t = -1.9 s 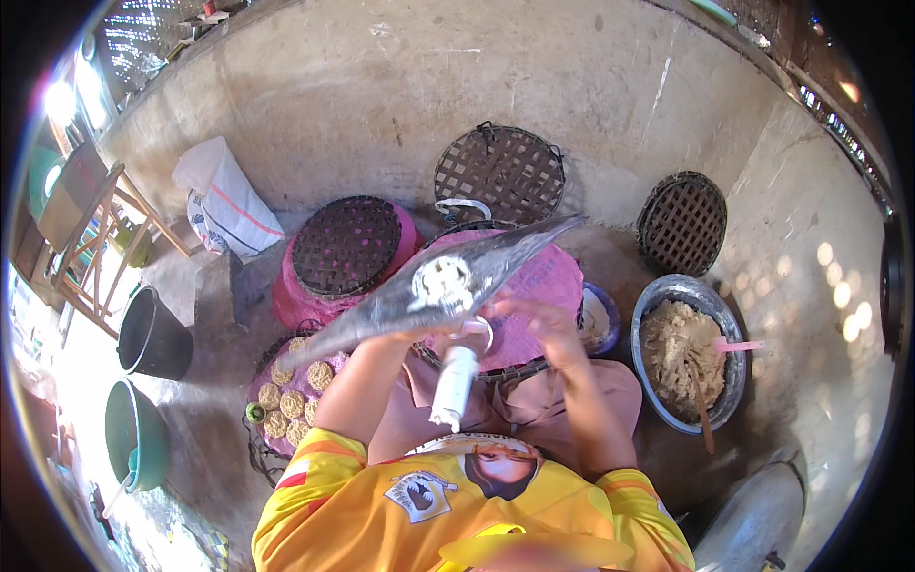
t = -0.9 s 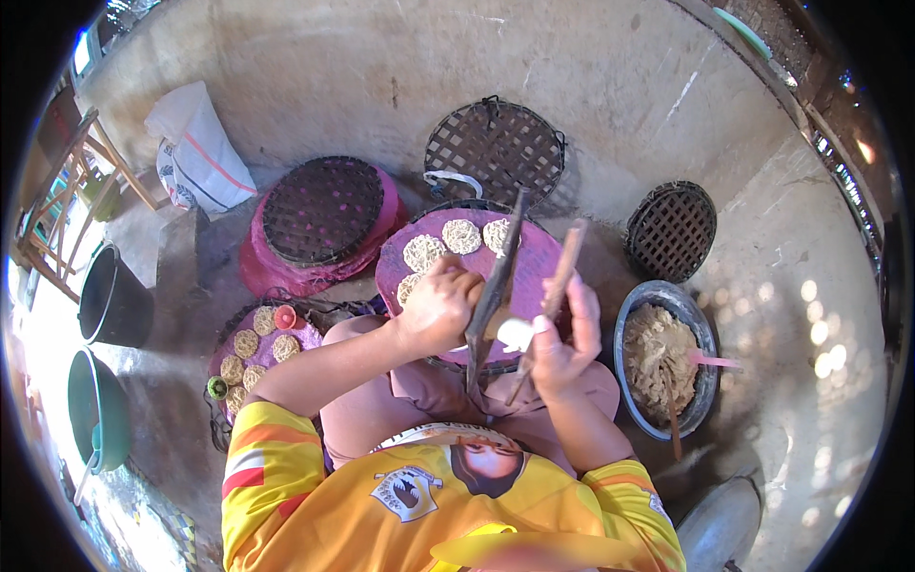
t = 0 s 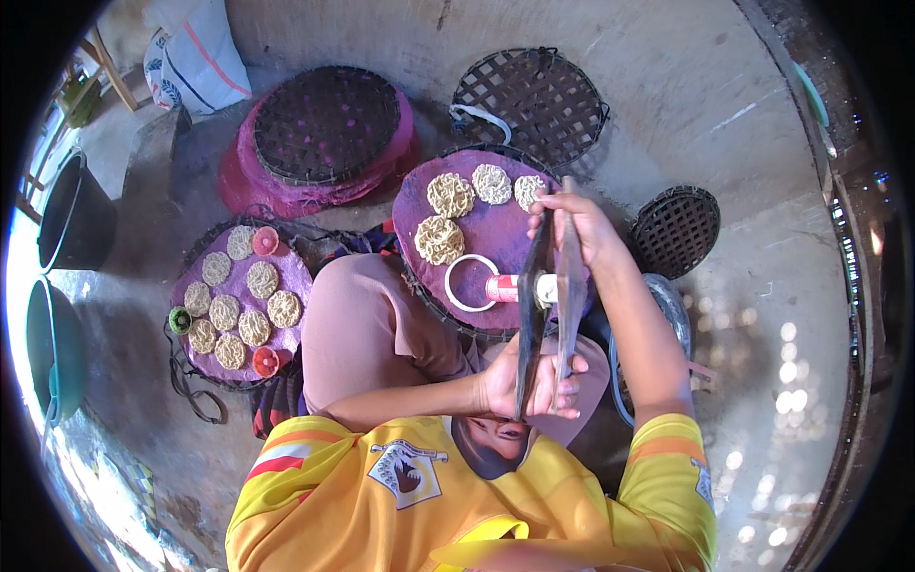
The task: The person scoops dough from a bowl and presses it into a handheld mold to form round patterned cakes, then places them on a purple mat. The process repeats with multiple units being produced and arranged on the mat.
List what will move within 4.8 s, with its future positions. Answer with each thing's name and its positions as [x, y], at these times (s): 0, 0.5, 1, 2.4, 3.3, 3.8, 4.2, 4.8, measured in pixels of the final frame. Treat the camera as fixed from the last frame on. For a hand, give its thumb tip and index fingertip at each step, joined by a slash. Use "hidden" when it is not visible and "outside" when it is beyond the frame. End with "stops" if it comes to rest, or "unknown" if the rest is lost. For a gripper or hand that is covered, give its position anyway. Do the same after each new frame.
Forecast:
dark wooden dough press with red tube: [529, 290] [514, 287] [497, 266] [495, 270] [554, 292] [573, 303] [580, 307] [586, 319]
wooden plunger with white piston: [569, 286] [542, 273] [523, 256] [526, 248] [577, 296] [595, 310] [599, 315] [602, 328]
white plastic ring mold: [472, 283] [472, 283] [472, 283] [472, 283] [472, 283] [473, 282] [501, 233] [490, 230]
left hand: [542, 321]/[584, 366] [538, 313]/[555, 334] [518, 290]/[536, 322] [521, 315]/[526, 359] [546, 345]/[543, 394] [557, 354]/[548, 400] [558, 352]/[548, 400] [547, 339]/[546, 368]
right hand: [547, 199]/[541, 198] [494, 198]/[510, 202] [471, 171]/[482, 185] [493, 284]/[489, 258] [504, 301]/[493, 268] [472, 318]/[511, 247] [495, 262]/[542, 203] [679, 275]/[631, 249]

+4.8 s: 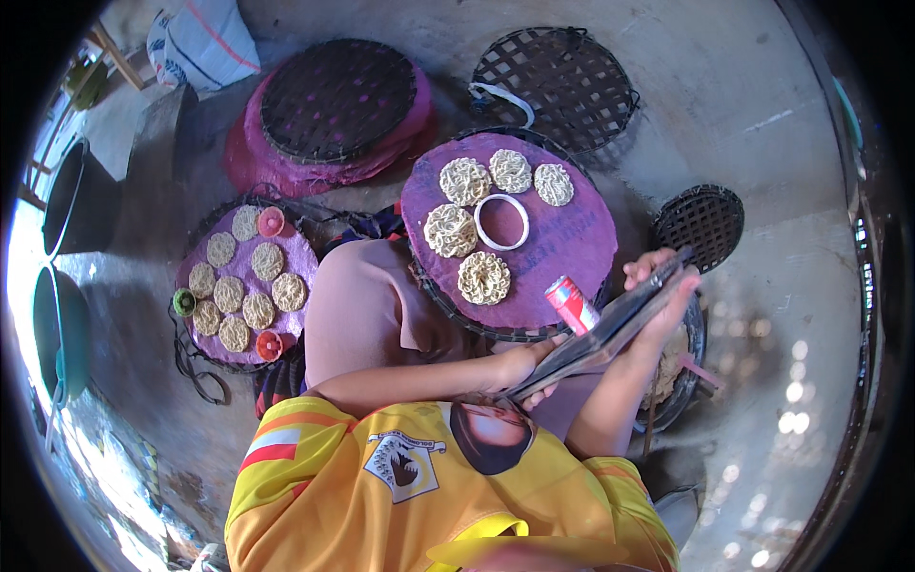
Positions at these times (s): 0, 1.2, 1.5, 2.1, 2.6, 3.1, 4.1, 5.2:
dark wooden dough press with red tube: [600, 326] [639, 362] [629, 347] [569, 244] [552, 291] [578, 219] [272, 72] [642, 90]
wooden plunger with white piston: [616, 337] [644, 379] [636, 366] [611, 205] [613, 270] [629, 282] [386, 240] [616, 204]
wooden spatula: [650, 420] [650, 420] [650, 420] [650, 420] [650, 420] [650, 420] [663, 401] [680, 385]
left hand: [558, 341]/[555, 372] [448, 276]/[444, 225] [525, 328]/[563, 288] [584, 230]/[592, 195] [569, 303]/[584, 274] [583, 234]/[588, 207] [308, 150]/[329, 42] [649, 167]/[662, 92]
right hand: [703, 293]/[655, 256] [715, 375]/[691, 332] [684, 325]/[666, 304] [611, 300]/[616, 265] [617, 337]/[611, 307] [634, 305]/[595, 317] [665, 404]/[663, 407] [664, 395]/[667, 392]

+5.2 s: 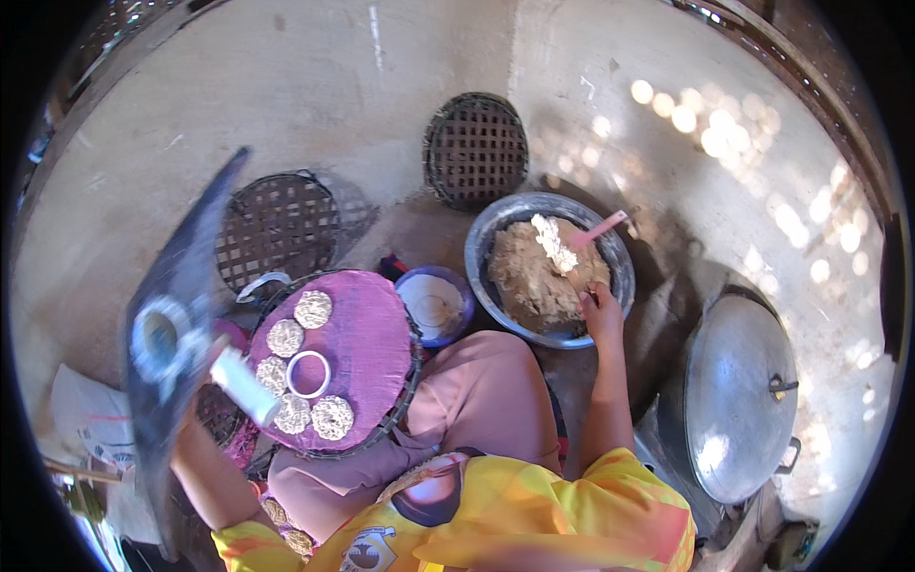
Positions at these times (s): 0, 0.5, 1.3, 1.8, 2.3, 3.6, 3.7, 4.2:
dark wooden dough press with red tube: [160, 340] [307, 278] [270, 319] [273, 310] [252, 297] [182, 310] [233, 315] [296, 366]
wooden plunger with white piston: [232, 372] [325, 367] [266, 390] [265, 381] [258, 381] [274, 397] [334, 422] [392, 331]
wooden spatula: [575, 277] [352, 256] [321, 292] [318, 266] [316, 259] [581, 279] [598, 312] [598, 312]
left hand: [212, 340]/[178, 296] [332, 267]/[312, 238] [278, 305]/[271, 285] [276, 306]/[258, 284] [249, 298]/[237, 281] [222, 334]/[233, 295] [259, 359]/[293, 317] [299, 370]/[278, 353]
right hand: [581, 295]/[584, 287] [386, 302]/[373, 269] [400, 296]/[361, 279] [394, 279]/[356, 258] [403, 269]/[367, 248] [553, 267]/[551, 258] [485, 302]/[466, 294] [369, 276]/[351, 294]

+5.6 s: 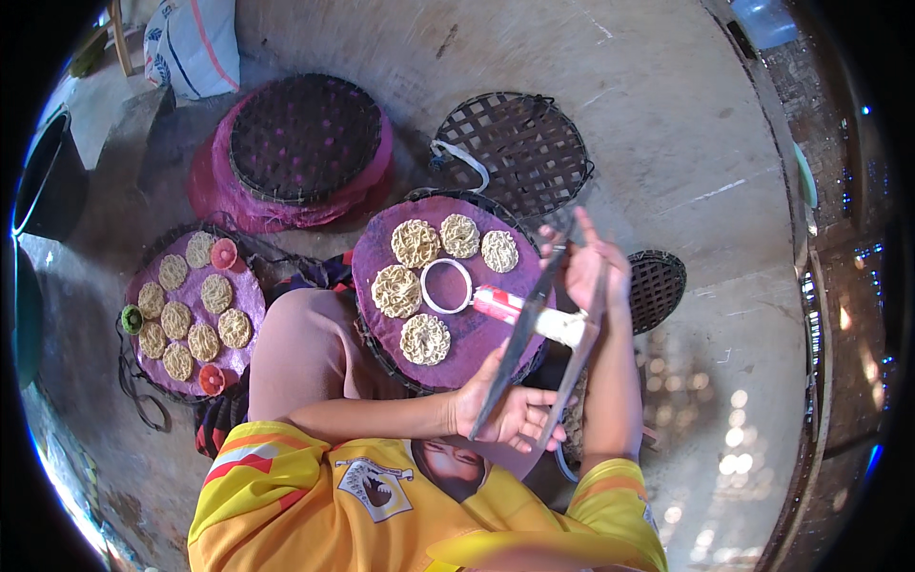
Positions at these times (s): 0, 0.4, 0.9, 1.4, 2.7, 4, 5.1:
dark wooden dough press with red tube: [526, 317] [492, 291] [480, 292] [502, 284] [474, 265] [570, 368] [508, 349]
wooden plunger with white piston: [580, 333] [539, 281] [525, 276] [539, 271] [511, 253] [598, 401] [537, 339]
white plastic ring mold: [446, 286] [446, 286] [446, 286] [446, 286] [446, 286] [490, 323] [473, 335]
left hand: [503, 336]/[575, 403] [496, 315]/[556, 348] [474, 310]/[540, 348] [499, 304]/[544, 343] [488, 297]/[519, 337] [535, 378]/[553, 460] [529, 375]/[538, 393]
right hand: [601, 243]/[577, 210] [522, 216]/[514, 212] [506, 180]/[490, 213] [529, 180]/[518, 207] [499, 284]/[485, 270] [480, 343]/[530, 291] [511, 264]/[519, 268]

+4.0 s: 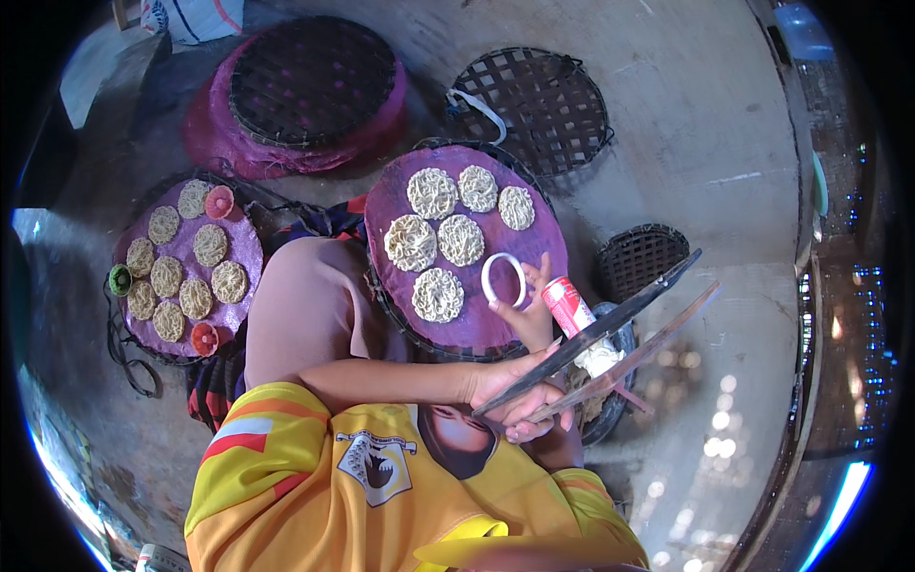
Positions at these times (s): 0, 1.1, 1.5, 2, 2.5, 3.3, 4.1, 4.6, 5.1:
dark wooden dough press with red tube: [589, 336] [521, 310] [514, 284] [526, 307] [524, 299] [592, 368] [566, 328] [578, 283] [646, 304]
wooden plunger with white piston: [615, 372] [551, 302] [539, 280] [545, 305] [553, 290] [596, 385] [591, 299] [626, 351] [616, 378]
white plastic ring mold: [503, 282] [485, 293] stops
left hand: [553, 344]/[566, 429] [543, 339]/[553, 359] [532, 316]/[539, 342] [536, 347]/[537, 369] [537, 340]/[529, 371] [553, 361]/[558, 342] [572, 337]/[603, 311] [582, 308]/[597, 277] [643, 333]/[653, 317]
right hand: [490, 302]/[544, 251] [527, 223]/[534, 227] [519, 196]/[524, 203] [532, 218]/[542, 222] [541, 266]/[515, 263] [678, 353]/[651, 332] [587, 376]/[609, 330] [625, 374]/[588, 370] [569, 387]/[554, 377]

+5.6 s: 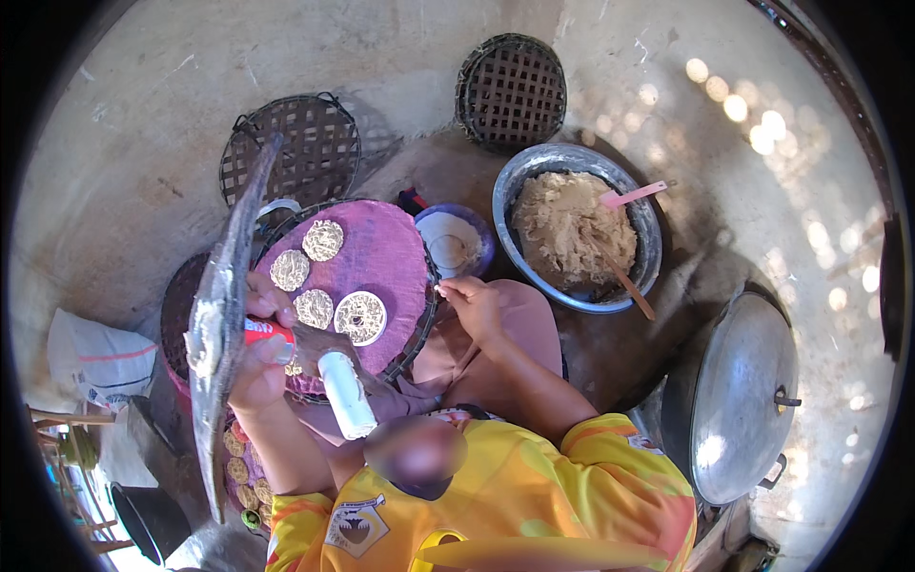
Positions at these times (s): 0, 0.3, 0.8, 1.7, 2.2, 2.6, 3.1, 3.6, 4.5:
dark wooden dough press with red tube: [219, 326] [305, 315] [367, 306] [235, 283] [342, 187] [223, 270] [219, 300] [239, 298] [290, 298]
wooden plunger with white piston: [329, 362] [396, 345] [444, 340] [372, 307] [282, 290] [252, 350] [230, 369] [249, 363] [269, 369]
wooden spatula: [628, 286] [628, 286] [626, 260] [610, 270] [613, 211] [307, 236] [174, 297] [207, 311] [329, 293]
left hand: [275, 350]/[259, 301] [369, 335]/[350, 284] [436, 330]/[420, 283] [318, 337]/[283, 235] [308, 161]/[324, 151] [267, 251]/[276, 224] [222, 275]/[202, 251] [235, 276]/[214, 248] [279, 282]/[261, 266]
right hand: [446, 289]/[447, 273] [569, 232]/[567, 219] [639, 269]/[644, 271] [618, 281]/[622, 280] [640, 238]/[629, 231] [403, 219]/[400, 193] [319, 241]/[307, 209] [322, 245]/[309, 227] [371, 294]/[368, 279]

